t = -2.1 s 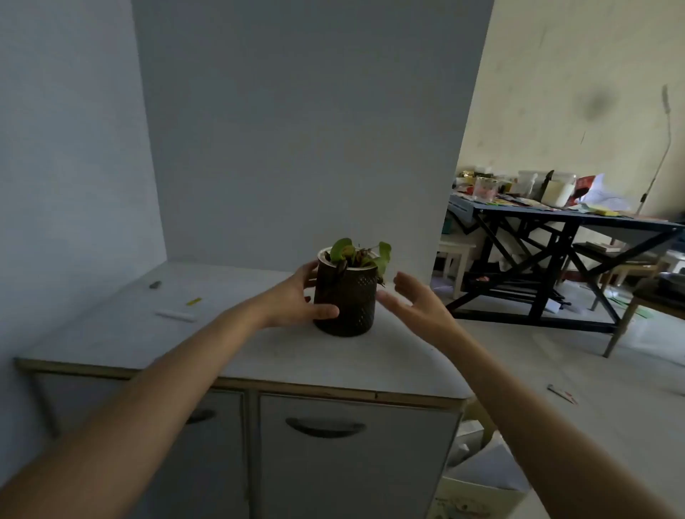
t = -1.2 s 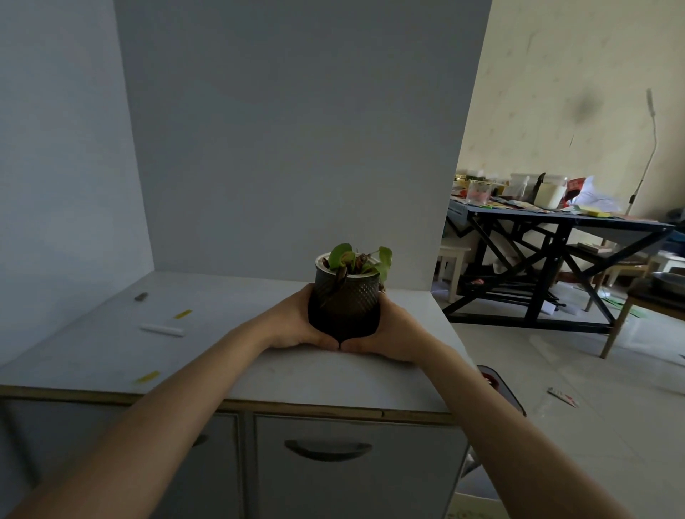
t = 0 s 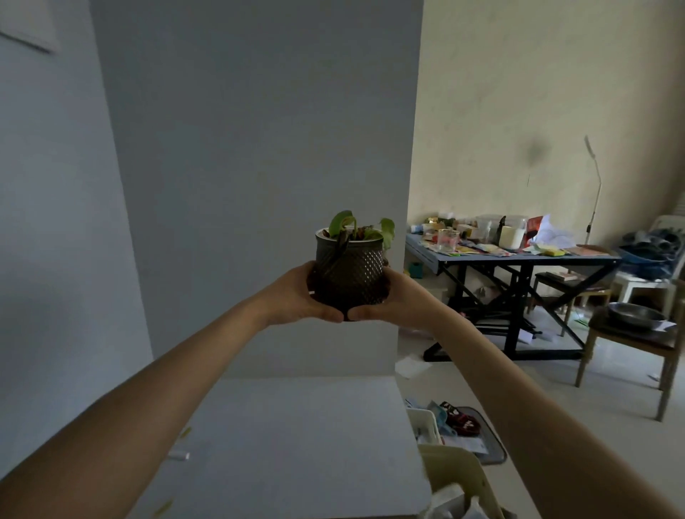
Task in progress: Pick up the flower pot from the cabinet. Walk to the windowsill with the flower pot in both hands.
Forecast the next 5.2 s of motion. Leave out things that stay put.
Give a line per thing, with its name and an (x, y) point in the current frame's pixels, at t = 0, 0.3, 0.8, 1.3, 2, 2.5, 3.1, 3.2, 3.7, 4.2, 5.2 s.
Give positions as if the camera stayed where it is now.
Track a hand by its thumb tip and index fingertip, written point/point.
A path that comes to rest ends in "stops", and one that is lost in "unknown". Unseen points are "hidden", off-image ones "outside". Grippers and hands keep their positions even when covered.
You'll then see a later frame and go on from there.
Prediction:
dark textured flower pot with green plant: (349, 270) (362, 133) outside outside outside outside outside outside outside outside outside
left hand: (341, 322)/(337, 274) (353, 184)/(349, 150) outside outside outside outside outside outside outside outside outside
right hand: (349, 318)/(354, 280) (363, 176)/(372, 147) outside outside outside outside outside outside outside outside outside

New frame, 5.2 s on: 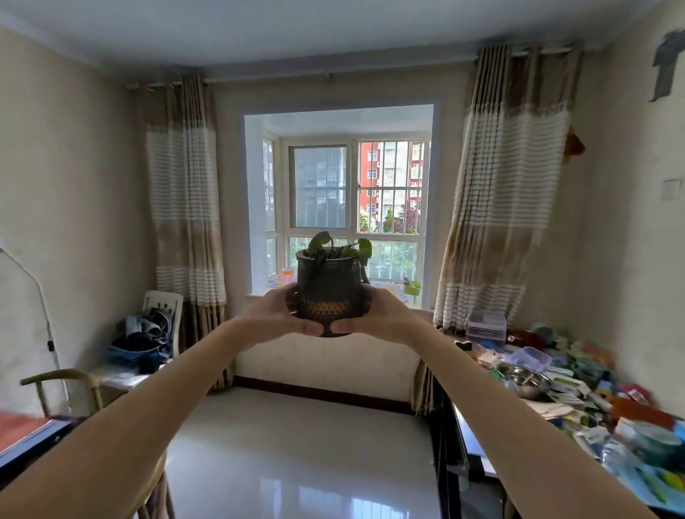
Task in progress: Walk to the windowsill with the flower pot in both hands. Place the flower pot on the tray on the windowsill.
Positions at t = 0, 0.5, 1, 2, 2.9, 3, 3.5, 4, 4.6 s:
dark textured flower pot with green plant: (329, 291) (345, 260) (338, 246) (333, 244) (333, 240) (334, 239) (338, 237) stops
left hand: (318, 332)/(315, 295) (342, 292)/(336, 267) (334, 268)/(333, 252) (331, 257)/(330, 245) (329, 251)/(332, 242) (331, 250)/(333, 242) (335, 246)/(336, 239) stops
right hand: (330, 328)/(334, 294) (349, 287)/(349, 266) (338, 266)/(344, 250) (333, 257)/(335, 248) (332, 250)/(334, 242) (333, 249)/(336, 242) (338, 247)/(339, 240) stops

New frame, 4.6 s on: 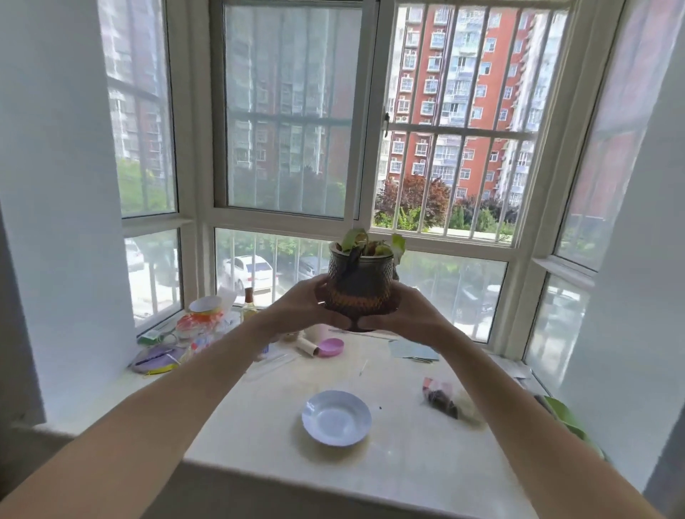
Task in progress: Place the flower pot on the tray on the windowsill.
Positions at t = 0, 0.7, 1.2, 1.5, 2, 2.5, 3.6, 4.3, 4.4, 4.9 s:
dark textured flower pot with green plant: (360, 286) (350, 266) (349, 275) (347, 295) (339, 326) (338, 353) (340, 395) (337, 400) (337, 401) (337, 406)
left hand: (346, 330)/(352, 291) (338, 297)/(341, 270) (335, 300)/(339, 277) (335, 320)/(337, 297) (326, 348)/(330, 329) (328, 375)/(330, 358) (330, 415)/(334, 400) (327, 419)/(332, 401) (327, 419)/(331, 402) (330, 426)/(331, 413)
right hand: (360, 323)/(366, 290) (349, 292)/(355, 270) (347, 294)/(354, 278) (345, 314)/(351, 296) (336, 345)/(341, 327) (338, 373)/(343, 355) (342, 414)/(343, 395) (338, 420)/(339, 403) stops

